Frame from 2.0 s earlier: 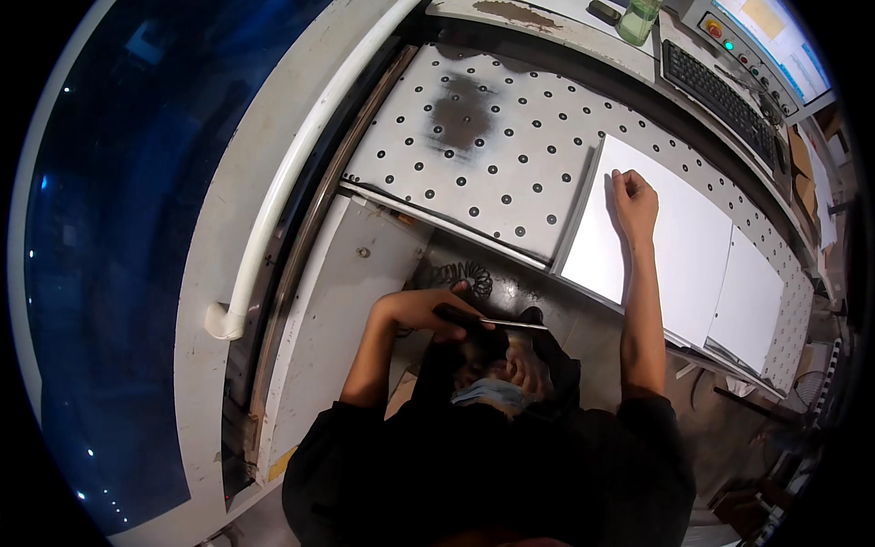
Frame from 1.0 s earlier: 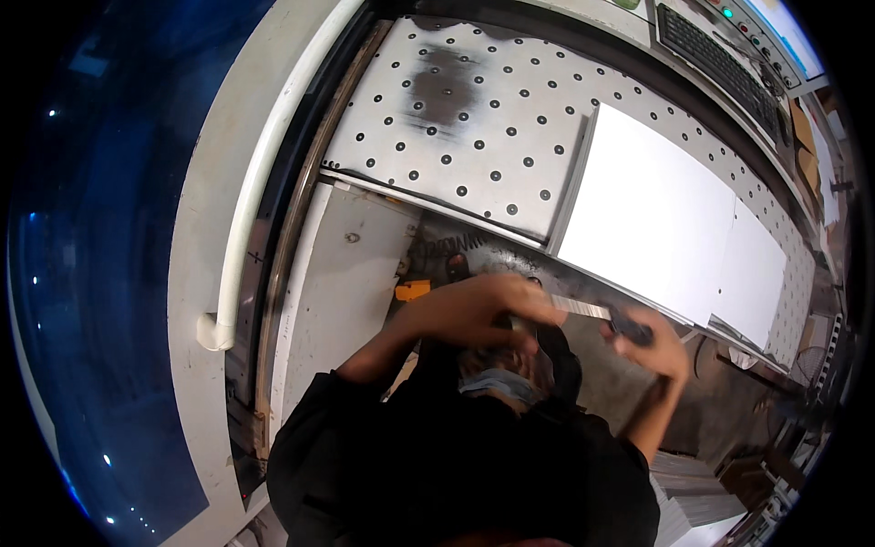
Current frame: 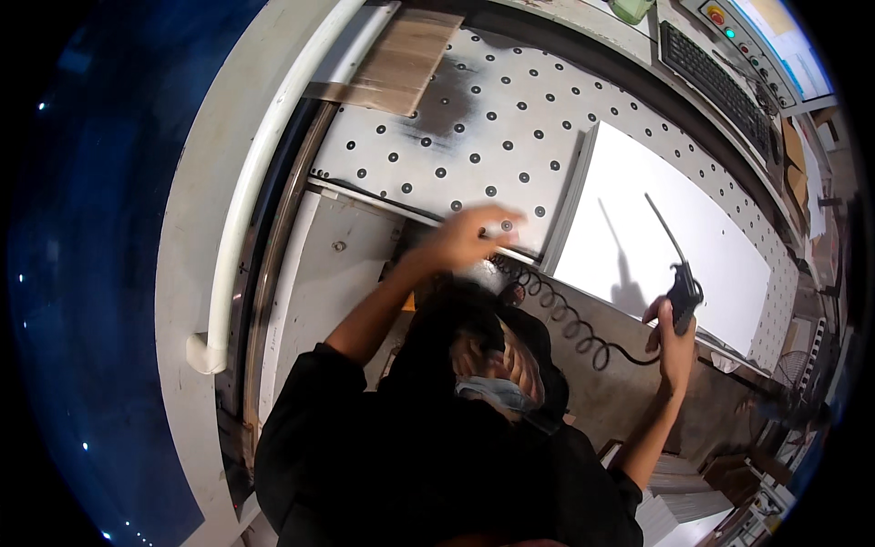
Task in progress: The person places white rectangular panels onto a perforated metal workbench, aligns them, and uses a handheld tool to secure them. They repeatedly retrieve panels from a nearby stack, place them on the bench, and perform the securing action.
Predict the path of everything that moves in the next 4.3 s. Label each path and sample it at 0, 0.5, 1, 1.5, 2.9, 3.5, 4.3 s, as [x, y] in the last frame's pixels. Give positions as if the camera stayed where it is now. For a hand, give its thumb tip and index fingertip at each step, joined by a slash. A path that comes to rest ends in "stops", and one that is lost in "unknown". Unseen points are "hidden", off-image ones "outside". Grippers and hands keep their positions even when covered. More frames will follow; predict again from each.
black air blow gun with coiled hose: [682, 291] [601, 279] [591, 248] [475, 235] [177, 259] [218, 286] [218, 286]
brown wooden carrier board: [396, 62] [502, 89] [466, 62] stops
white panel with drilled holes: [350, 44] [407, 52] [422, 85] [447, 135] [447, 135] [453, 129] [588, 207]
left hand: [511, 240]/[517, 222] [420, 86]/[409, 67] [444, 131]/[433, 106] [497, 250]/[476, 210] [203, 232]/[161, 231] [382, 151]/[349, 128] [477, 167]/[461, 166]
right hand: [661, 300]/[651, 316] [583, 294]/[589, 317] [579, 262]/[586, 271] [493, 272]/[505, 248] [593, 192]/[587, 191] [480, 219]/[523, 188] [638, 296]/[648, 286]

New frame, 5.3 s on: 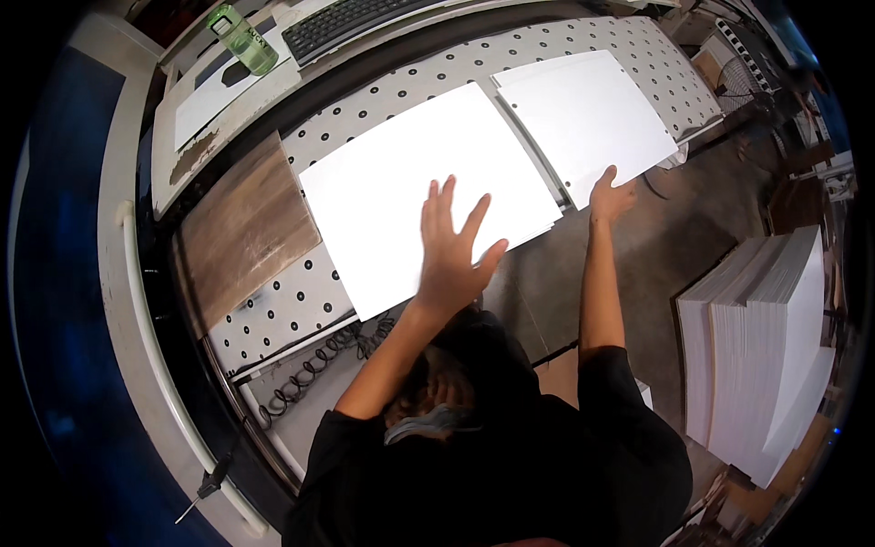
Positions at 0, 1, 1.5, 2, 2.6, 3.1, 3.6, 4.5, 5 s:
brown wooden carrier board: [246, 235] [221, 250] [189, 278] [143, 336] stops
white panel with drilled holes: [588, 120] [586, 102] stops
plain white panel: [424, 194] [424, 194] [424, 194] [424, 194] [439, 183] [416, 191] [257, 255] [194, 255] [190, 258]
left hand: [501, 242]/[486, 202] [267, 272]/[234, 277] [236, 293]/[211, 295] [244, 281]/[228, 280] [393, 274]/[360, 249] [370, 277]/[352, 254] [238, 311]/[216, 309] [227, 274]/[204, 276] [215, 285]/[192, 285]
right hand: [611, 168]/[631, 176] [527, 166]/[545, 145] [525, 171]/[539, 148] [516, 165]/[529, 145] [533, 157]/[543, 138] [509, 161]/[513, 141] [299, 253]/[297, 236] [309, 329]/[289, 295] [310, 329]/[288, 296]

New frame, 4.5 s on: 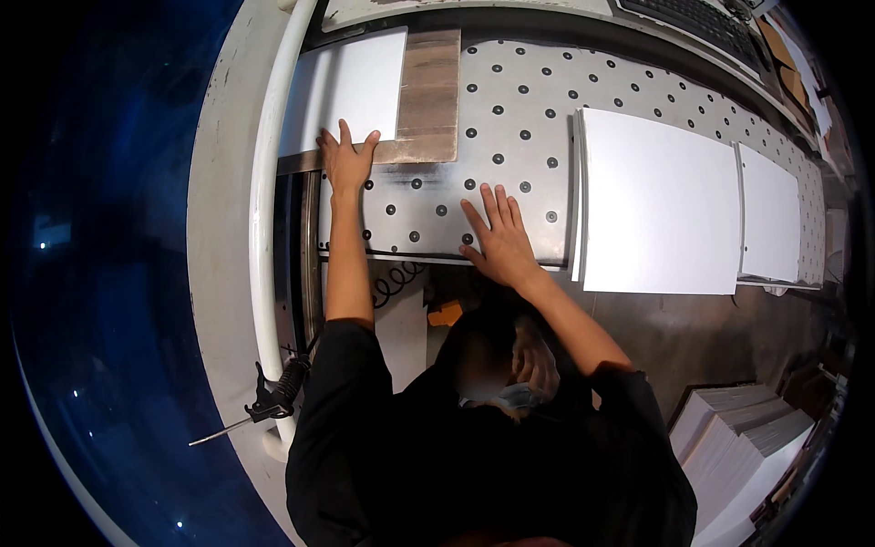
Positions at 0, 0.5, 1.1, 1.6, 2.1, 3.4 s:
plain white panel: [344, 93] [333, 93] [339, 96] [327, 97] [325, 99] [338, 99]
left hand: [379, 134]/[340, 121] [350, 138]/[315, 124] [358, 138]/[314, 146] stops
right hand: [465, 247]/[467, 202] [465, 248]/[467, 201] [451, 164]/[453, 131] [379, 167]/[370, 130] [368, 169]/[357, 138] [502, 166]/[488, 195]

